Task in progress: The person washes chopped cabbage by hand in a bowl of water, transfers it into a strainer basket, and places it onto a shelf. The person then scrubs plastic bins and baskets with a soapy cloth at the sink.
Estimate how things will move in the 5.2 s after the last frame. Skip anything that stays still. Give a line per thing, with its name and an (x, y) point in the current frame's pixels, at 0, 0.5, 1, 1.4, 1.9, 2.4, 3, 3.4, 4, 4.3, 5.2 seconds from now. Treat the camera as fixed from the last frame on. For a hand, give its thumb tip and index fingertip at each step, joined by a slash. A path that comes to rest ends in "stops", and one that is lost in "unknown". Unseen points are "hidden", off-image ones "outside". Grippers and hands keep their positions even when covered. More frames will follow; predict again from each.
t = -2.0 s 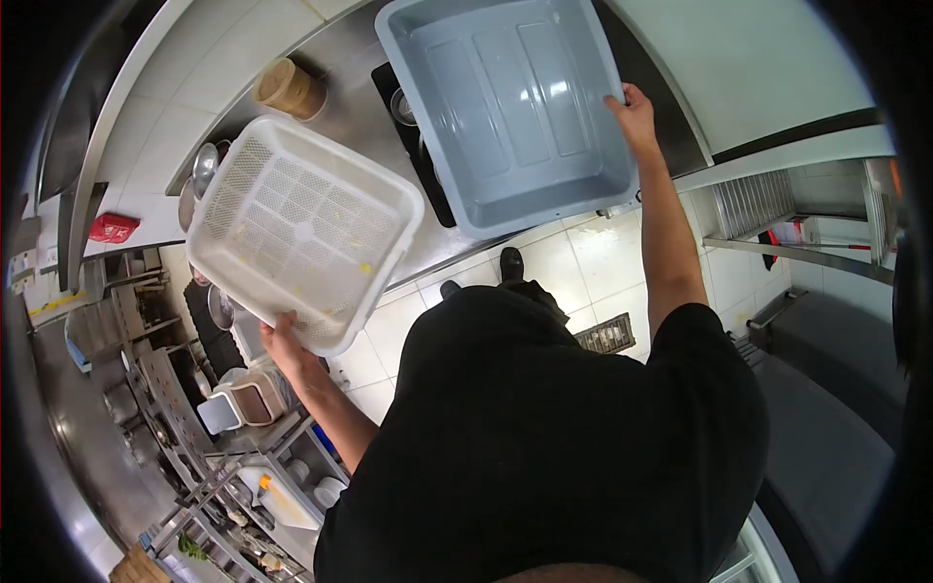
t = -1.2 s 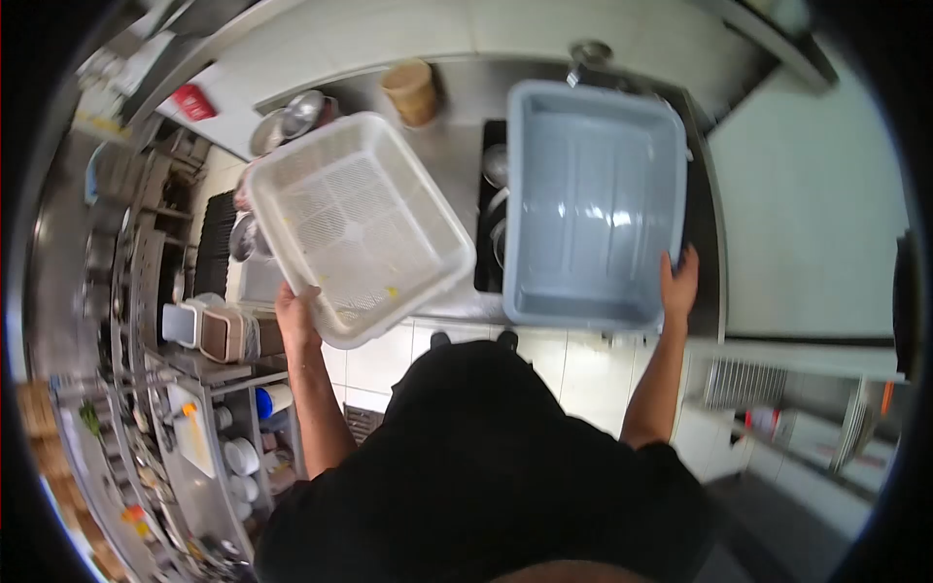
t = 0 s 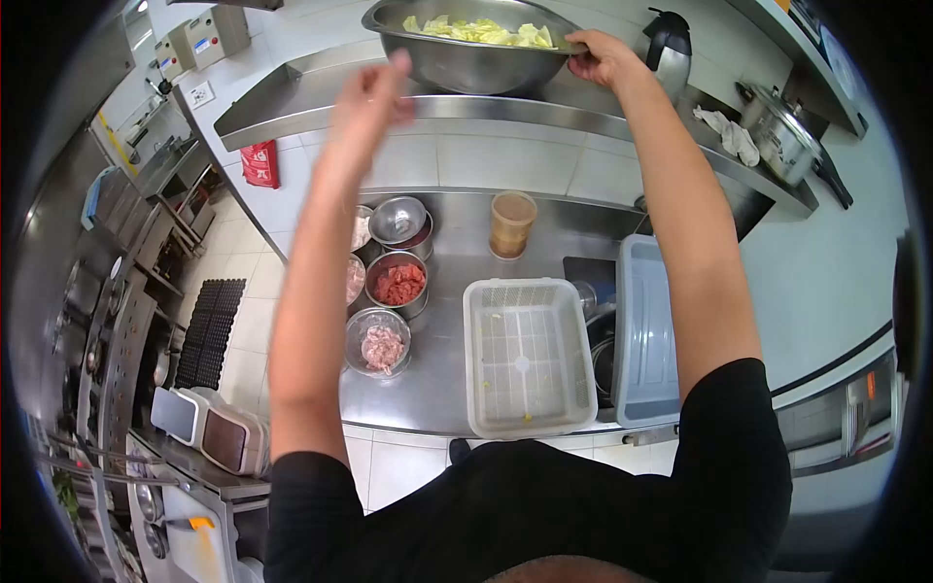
large stainless steel bowl: (475, 47) (515, 87) (584, 178) (693, 321) (682, 372) (680, 365) (671, 358) (670, 360) (662, 361) (669, 358) (669, 358)
chopped cabbage: (478, 32) (502, 59) (546, 120) (699, 324) (690, 373) (686, 365) (676, 363) (676, 363) (674, 362) (674, 362) (658, 363)

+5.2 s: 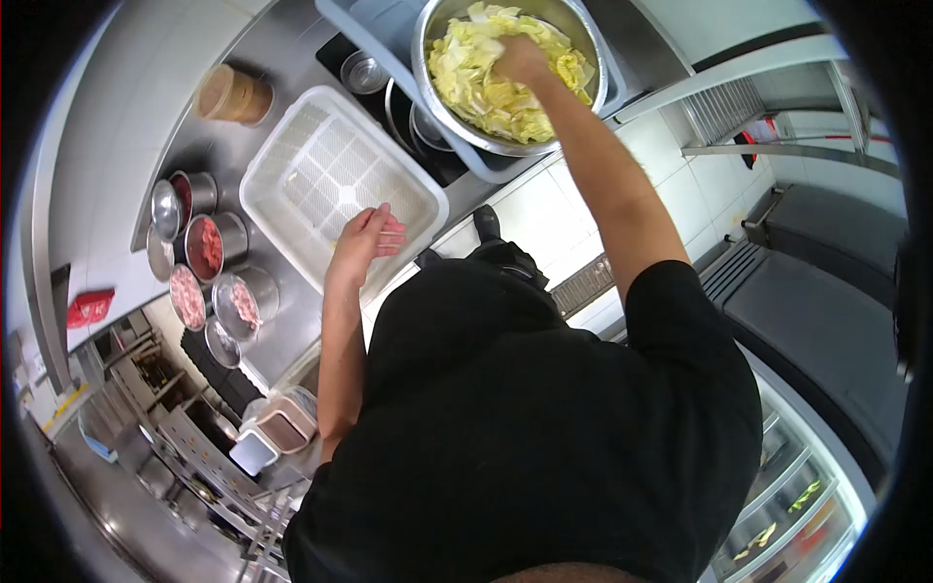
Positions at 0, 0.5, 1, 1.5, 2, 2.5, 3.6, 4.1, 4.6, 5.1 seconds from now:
white plastic strainer basket: (340, 189) (340, 189) (337, 201) (331, 206) (337, 192) stops
chopped cabbage: (503, 76) (489, 70) (319, 193) (309, 178) (313, 175) (318, 160) (502, 66) (505, 60) (512, 47) (365, 50)
left hand: (384, 206)/(393, 222) (281, 281)/(272, 284) (325, 270)/(320, 269) (318, 279)/(292, 278) (371, 243)/(348, 231) (339, 208)/(316, 202) (543, 132)/(507, 73) (525, 111)/(506, 59) (535, 81)/(517, 33) (404, 99)/(344, 46)
right hand: (496, 66)/(495, 45) (500, 25)/(487, 1) (321, 193)/(305, 183) (309, 179)/(296, 170) (314, 175)/(301, 165) (319, 165)/(309, 151) (530, 82)/(570, 67) (513, 67)/(536, 67) (520, 33)/(538, 29) (350, 56)/(381, 30)

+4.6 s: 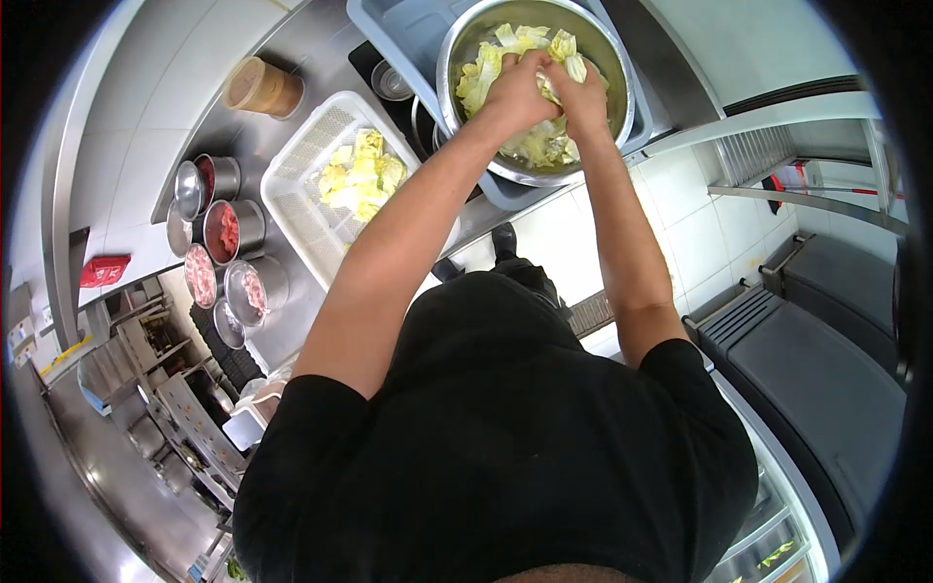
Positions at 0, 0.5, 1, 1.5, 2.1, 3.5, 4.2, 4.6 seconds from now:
chopped cabbage: (536, 76) (380, 75) (303, 197) (329, 217) (520, 102) (511, 84) (328, 224) (331, 219)
left hand: (557, 113)/(544, 61) (417, 126)/(360, 67) (284, 190)/(277, 182) (316, 207)/(295, 183) (499, 153)/(477, 105) (529, 112)/(517, 58) (336, 249)/(322, 222) (345, 243)/(323, 211)
right hand: (546, 62)/(567, 57) (364, 81)/(401, 51) (297, 165)/(303, 140) (348, 239)/(334, 200) (552, 96)/(577, 64) (530, 60)/(538, 58) (342, 204)/(333, 182) (358, 206)/(359, 184)

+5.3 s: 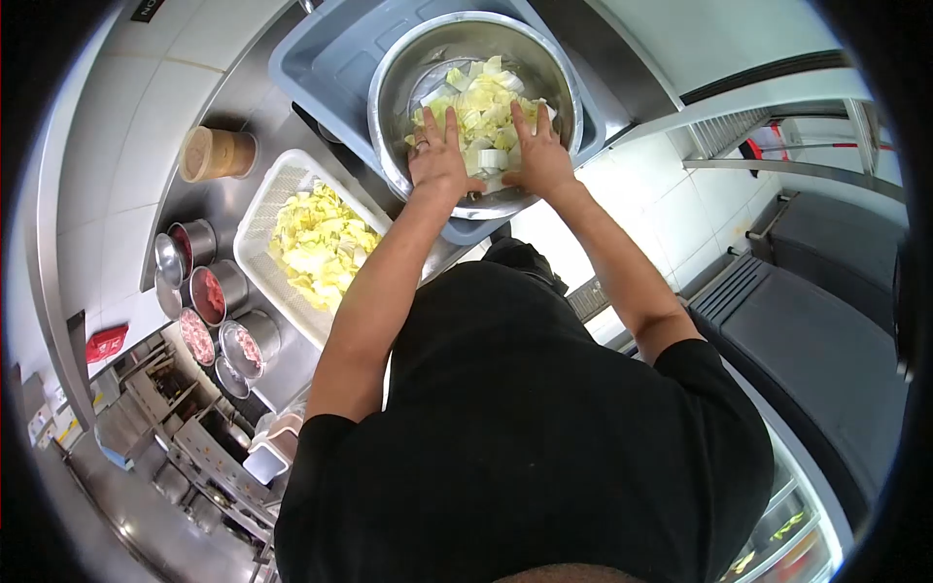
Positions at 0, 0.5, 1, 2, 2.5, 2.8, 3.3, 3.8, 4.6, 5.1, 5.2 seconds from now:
chopped cabbage: (484, 120) (466, 96) (465, 88) (297, 225) (333, 246) (333, 246) (491, 144) (503, 160) (493, 137) (340, 243) (342, 262)
left hand: (477, 187)/(448, 108) (472, 139)/(443, 77) (473, 120)/(437, 71) (286, 263)/(247, 249) (294, 258)/(280, 250) (290, 244)/(280, 236) (488, 152)/(453, 103) (509, 189)/(472, 140) (502, 171)/(492, 150) (329, 278)/(304, 251) (344, 302)/(321, 274)
right hand: (511, 180)/(519, 102) (487, 120)/(476, 61) (468, 105)/(450, 73) (279, 235)/(272, 210) (316, 234)/(295, 226) (466, 90)/(460, 70) (476, 122)/(462, 98) (489, 139)/(497, 119) (475, 122)/(475, 133) (309, 252)/(309, 236) (318, 260)/(308, 237)

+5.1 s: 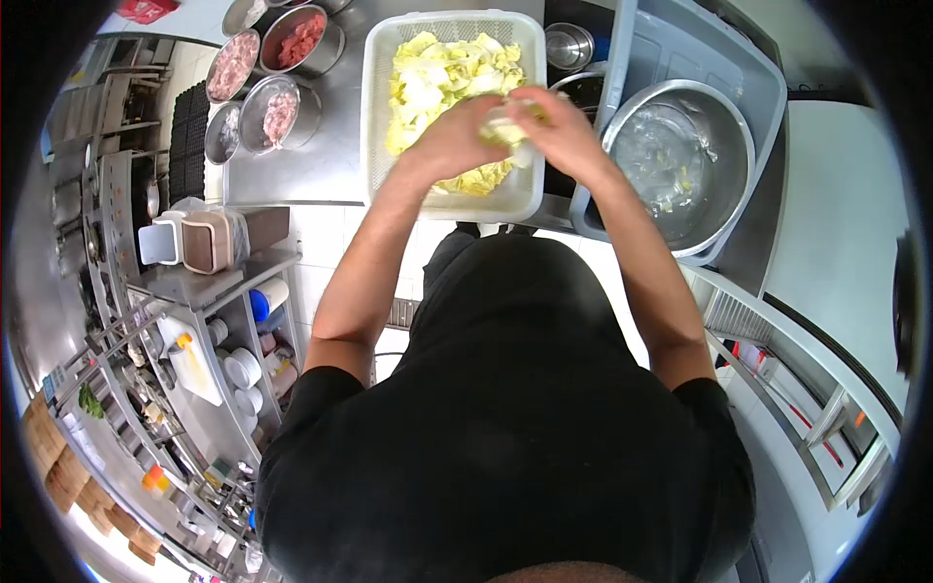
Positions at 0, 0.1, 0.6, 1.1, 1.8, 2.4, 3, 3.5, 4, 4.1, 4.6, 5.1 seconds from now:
chopped cabbage: (506, 127) (469, 137) (458, 99) stops
left hand: (502, 147)/(500, 102) (454, 171)/(455, 128) (457, 180)/(459, 146) (436, 154)/(433, 130) (679, 165)/(699, 141) (652, 176)/(638, 169) (671, 167)/(657, 162) (444, 119)/(436, 95) (510, 112)/(513, 107) (586, 137)/(592, 130) (632, 178)/(627, 170) (621, 125)/(630, 113)
right hand: (515, 111)/(517, 97) (486, 119)/(493, 93) (486, 135)/(468, 129) (461, 93)/(451, 87) (689, 156)/(694, 141) (667, 183)/(660, 190) (676, 173)/(665, 164) (490, 129)/(494, 99) (672, 173)/(683, 175) (672, 180)/(680, 188) (643, 154)/(629, 149) (647, 101)/(634, 86)

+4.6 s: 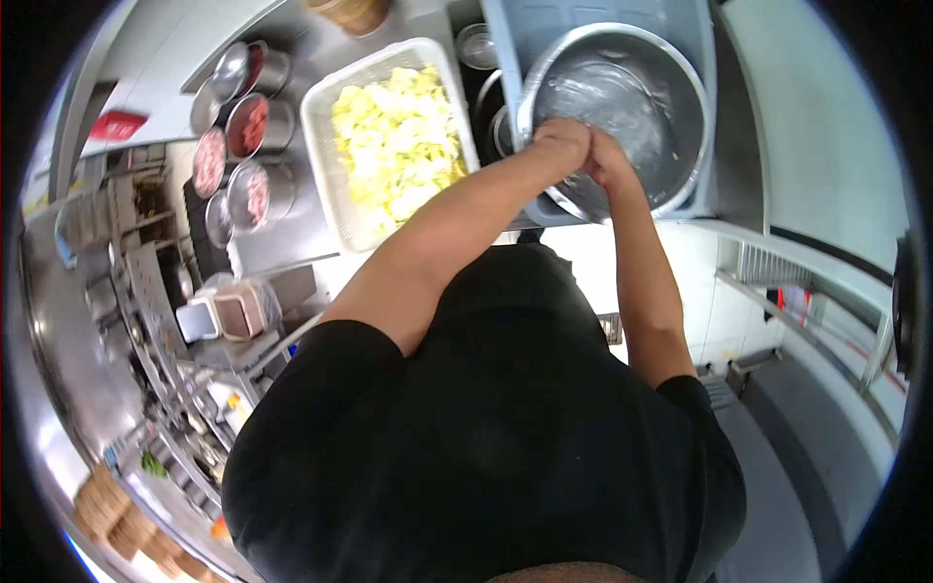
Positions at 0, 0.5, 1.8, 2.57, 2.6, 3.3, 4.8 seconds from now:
large stainless steel bowl: (614, 122) (614, 122) (617, 124) (632, 136) (633, 136) (642, 97) (684, 127)
left hand: (576, 150)/(571, 144) (468, 112)/(469, 97) (537, 105)/(519, 83) (547, 80)/(519, 81) (546, 79)/(518, 81) (539, 53)/(530, 71) (516, 97)/(496, 90)
right hand: (584, 122)/(568, 123) (487, 75)/(473, 67) (677, 177)/(687, 191) (710, 190)/(710, 175) (710, 190)/(711, 174) (745, 148)/(753, 146) (780, 179)/(788, 175)

